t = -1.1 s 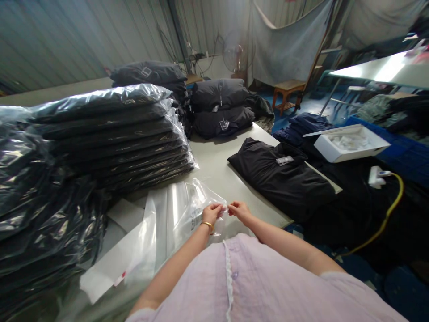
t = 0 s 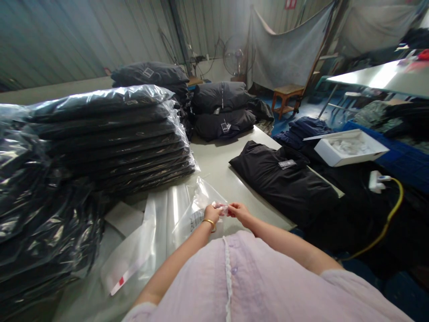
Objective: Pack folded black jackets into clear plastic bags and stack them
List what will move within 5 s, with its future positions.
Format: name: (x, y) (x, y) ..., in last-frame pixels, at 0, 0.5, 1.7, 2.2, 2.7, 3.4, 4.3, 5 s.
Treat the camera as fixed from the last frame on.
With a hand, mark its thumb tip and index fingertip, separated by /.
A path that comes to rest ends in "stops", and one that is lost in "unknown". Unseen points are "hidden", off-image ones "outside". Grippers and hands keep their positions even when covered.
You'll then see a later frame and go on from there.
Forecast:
clear plastic bag: (200, 210) (223, 196) (232, 193) (232, 198) (231, 205) (234, 209) (216, 192) (214, 196)
left hand: (227, 207)/(224, 206) (206, 199)/(204, 202) (222, 210)/(218, 211) (214, 191)/(216, 188) (226, 200)/(226, 198) (236, 207)/(234, 195) (167, 178)/(162, 178) (194, 232)/(197, 229)

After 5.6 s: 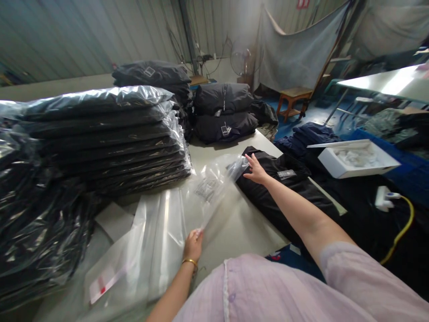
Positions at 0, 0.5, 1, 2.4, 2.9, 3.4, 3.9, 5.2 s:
clear plastic bag: (209, 188) (210, 188) (210, 187) (215, 175) (217, 175) (226, 170) (234, 173) (231, 182)
folded black jacket: (287, 190) (287, 190) (274, 195) (255, 218) (255, 218) (255, 218) (255, 218) (259, 213)
left hand: (201, 232)/(204, 229) (211, 224)/(212, 223) (210, 220)/(212, 219) (202, 200)/(204, 204) (197, 217)/(197, 209) (204, 205)/(204, 206) (205, 210)/(206, 212) (207, 226)/(207, 228)
right hand: (245, 174)/(246, 156) (301, 188)/(304, 181) (288, 203)/(297, 198) (249, 169)/(249, 161) (252, 161)/(251, 162) (266, 161)/(264, 162) (280, 170)/(282, 174) (209, 238)/(220, 221)

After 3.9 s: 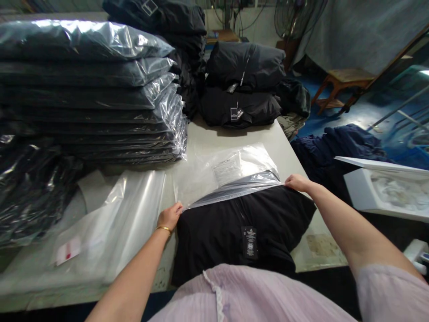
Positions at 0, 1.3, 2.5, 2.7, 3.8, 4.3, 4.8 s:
clear plastic bag: (227, 174) (218, 186) (210, 181) (209, 181) (215, 180) (219, 179) (234, 184)
folded black jacket: (238, 229) (241, 231) (232, 242) (227, 242) (210, 258) (228, 261) (228, 261)
left hand: (183, 208)/(183, 210) (179, 227)/(179, 229) (178, 228)/(179, 229) (182, 234)/(186, 232) (178, 234)/(173, 229) (175, 226)/(174, 228) (181, 220)/(180, 224)
right hand: (285, 185)/(285, 190) (173, 246)/(192, 229) (197, 227)/(202, 223) (193, 222)/(200, 218) (274, 187)/(274, 182) (279, 184)/(272, 178) (304, 211)/(295, 208)

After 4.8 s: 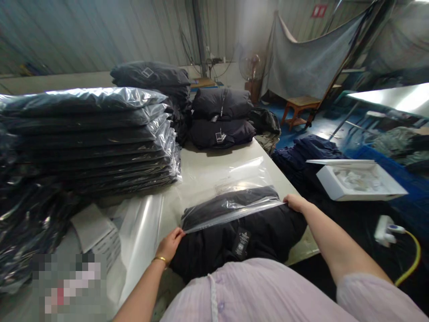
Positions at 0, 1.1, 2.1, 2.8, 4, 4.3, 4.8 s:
clear plastic bag: (228, 192) (223, 194) (221, 195) (222, 204) (217, 214) stops
folded black jacket: (238, 233) (238, 233) (214, 212) (210, 226) (203, 225) (202, 226) (202, 230)
left hand: (184, 233)/(183, 238) (175, 227)/(176, 222) (254, 246)/(260, 231) (188, 228)/(190, 215) (177, 262)/(170, 268) (175, 264)/(171, 266) (177, 258)/(182, 255)
right hand: (291, 206)/(284, 206) (282, 223)/(278, 222) (273, 254)/(270, 256) (279, 257)/(274, 252) (185, 246)/(182, 231) (182, 277)/(194, 243) (255, 238)/(255, 243)

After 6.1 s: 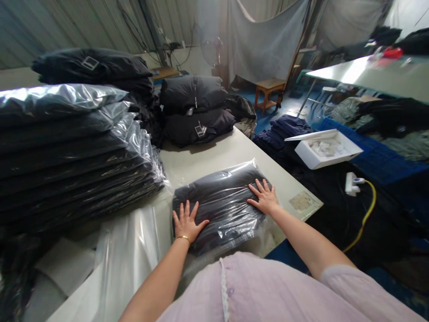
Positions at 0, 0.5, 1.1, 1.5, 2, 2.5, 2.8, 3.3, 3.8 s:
white sticker label sheet: (70, 286) (70, 286) (70, 286) (70, 286) (70, 286) (70, 286) (70, 286) (70, 301) (73, 318)
left hand: (207, 219)/(197, 203) (205, 219)/(196, 203) (214, 247)/(210, 219) (213, 252)/(212, 225) (212, 257)/(211, 231) (209, 271)/(207, 244) (159, 293)/(159, 270) (77, 321)/(73, 311) outside/(129, 318)
right hand: (248, 199)/(249, 185) (250, 200)/(250, 186) (241, 223)/(241, 202) (229, 221)/(228, 208) (233, 228)/(230, 211) (232, 235)/(231, 215) (210, 259)/(218, 238) (151, 305)/(149, 286) (110, 315)/(129, 287)

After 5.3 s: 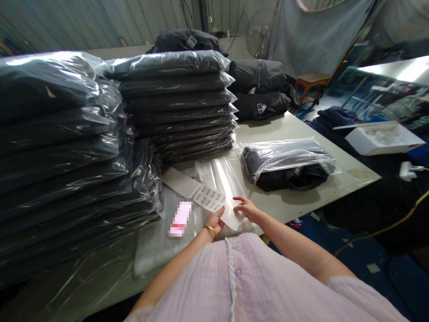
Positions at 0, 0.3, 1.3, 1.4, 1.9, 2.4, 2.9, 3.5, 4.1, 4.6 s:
white sticker label sheet: (208, 198) (207, 198) (203, 195) (203, 195) (198, 189) (191, 189) stops
small white barcode sticker: hidden hidden (220, 201) (222, 201) (241, 184) (267, 171) (292, 163) (317, 147) (309, 145) (303, 141)
right hand: (235, 210)/(233, 200) (227, 206)/(225, 200) (224, 203)/(223, 205) (226, 200)/(225, 201) (242, 183)/(242, 186) (271, 177)/(268, 180) (305, 164)/(300, 166) (324, 147)/(319, 151) (314, 146)/(311, 150) (308, 142)/(306, 146)

